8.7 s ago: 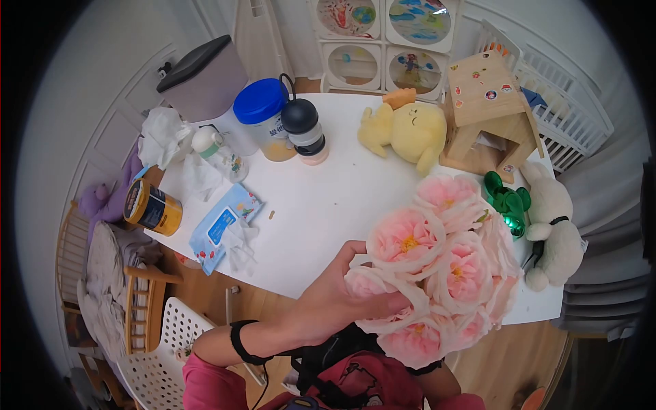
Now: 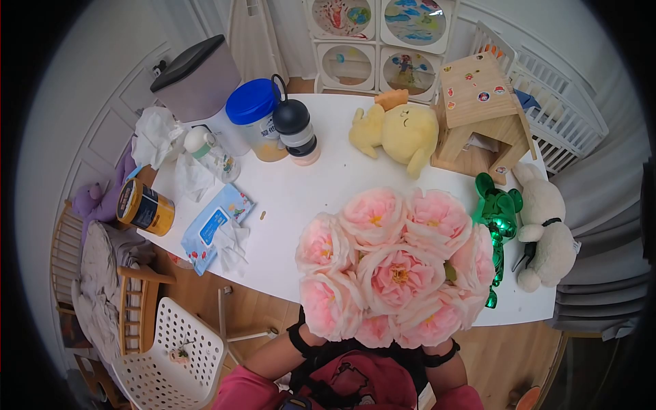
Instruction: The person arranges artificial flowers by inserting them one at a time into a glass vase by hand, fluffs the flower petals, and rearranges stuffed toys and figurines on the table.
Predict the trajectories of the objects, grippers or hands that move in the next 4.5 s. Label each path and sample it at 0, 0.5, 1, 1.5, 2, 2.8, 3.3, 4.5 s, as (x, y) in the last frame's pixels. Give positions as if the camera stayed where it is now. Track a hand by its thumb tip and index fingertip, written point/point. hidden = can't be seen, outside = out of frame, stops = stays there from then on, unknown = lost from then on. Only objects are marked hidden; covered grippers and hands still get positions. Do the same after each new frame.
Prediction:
bouquet of pink artificial roses: hidden hidden (401, 265) (402, 255) (406, 260) (400, 254) (403, 250) (397, 248)

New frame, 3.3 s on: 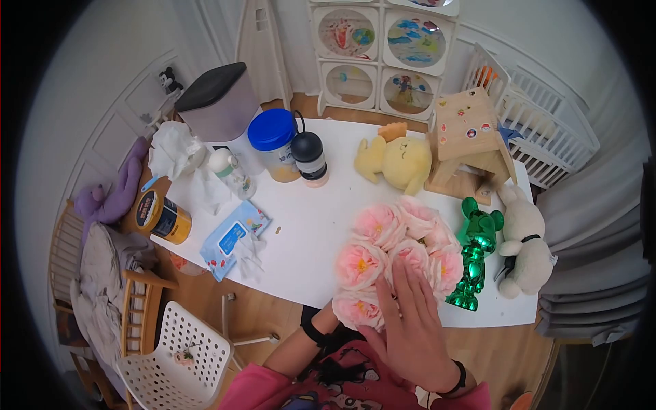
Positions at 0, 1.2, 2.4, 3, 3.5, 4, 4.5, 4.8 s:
left hand: (351, 274)/(370, 260) (366, 266)/(382, 250) (371, 261)/(388, 248) (366, 266)/(382, 253) (364, 269)/(378, 256) (367, 269)/(380, 256) (348, 273)/(359, 261) (353, 281)/(364, 269)
right hand: (364, 330)/(381, 280) (403, 298)/(408, 290) (433, 285)/(437, 282) (442, 285)/(447, 287) (447, 287)/(449, 289) (450, 290)/(451, 288) (450, 297)/(446, 292) unknown

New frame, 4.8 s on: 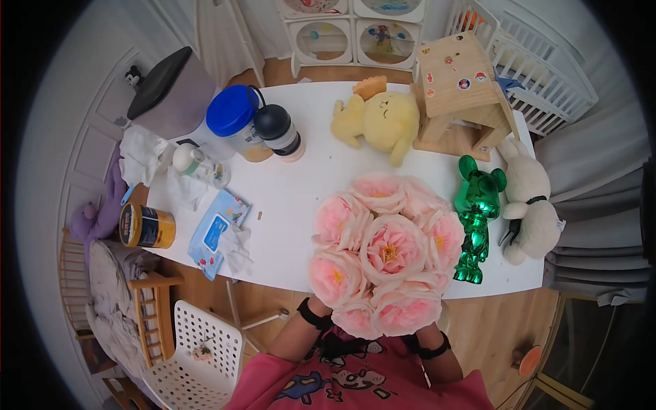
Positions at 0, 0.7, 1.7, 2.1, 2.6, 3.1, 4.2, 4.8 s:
bouquet of pink artificial roses: (386, 254) (385, 251) (394, 253) (395, 250) (390, 236) (388, 233) (385, 238) (388, 229)
left hand: (342, 268)/(353, 254) (341, 275)/(349, 260) (334, 270)/(339, 256) (340, 269)/(345, 257) (342, 273)/(346, 260) (306, 231)/(296, 213) (402, 294)/(405, 238) (385, 298)/(400, 274)

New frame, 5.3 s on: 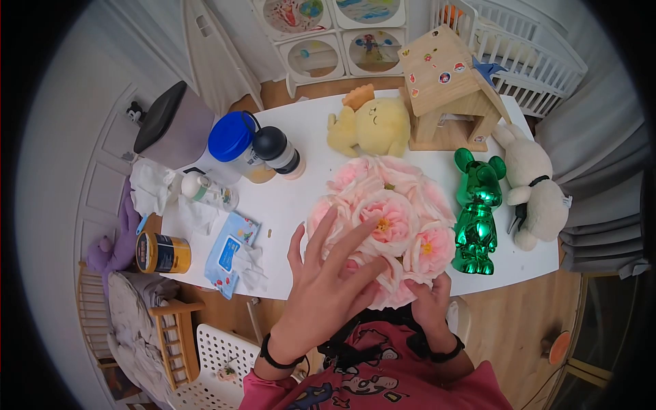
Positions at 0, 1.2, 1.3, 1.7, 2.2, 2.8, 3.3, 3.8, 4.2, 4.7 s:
bouquet of pink artificial roses: (383, 230) (388, 233) (385, 234) (380, 233) (376, 234) (375, 252) (391, 249) (362, 252) (327, 234) hidden
left hand: (366, 289)/(380, 270) (368, 300)/(382, 284) (359, 290)/(366, 272) (384, 290)/(387, 274) (372, 296)/(379, 275) (320, 292)/(318, 265) (328, 291)/(327, 277) unknown
right hand: (403, 282)/(408, 260) (432, 291)/(447, 264) (448, 287)/(470, 264) (410, 273)/(408, 250) (403, 277)/(398, 258) (468, 234)/(466, 215) (430, 278)/(428, 251) (382, 253)/(374, 221) (359, 269)/(347, 244) (478, 228)/(508, 211)

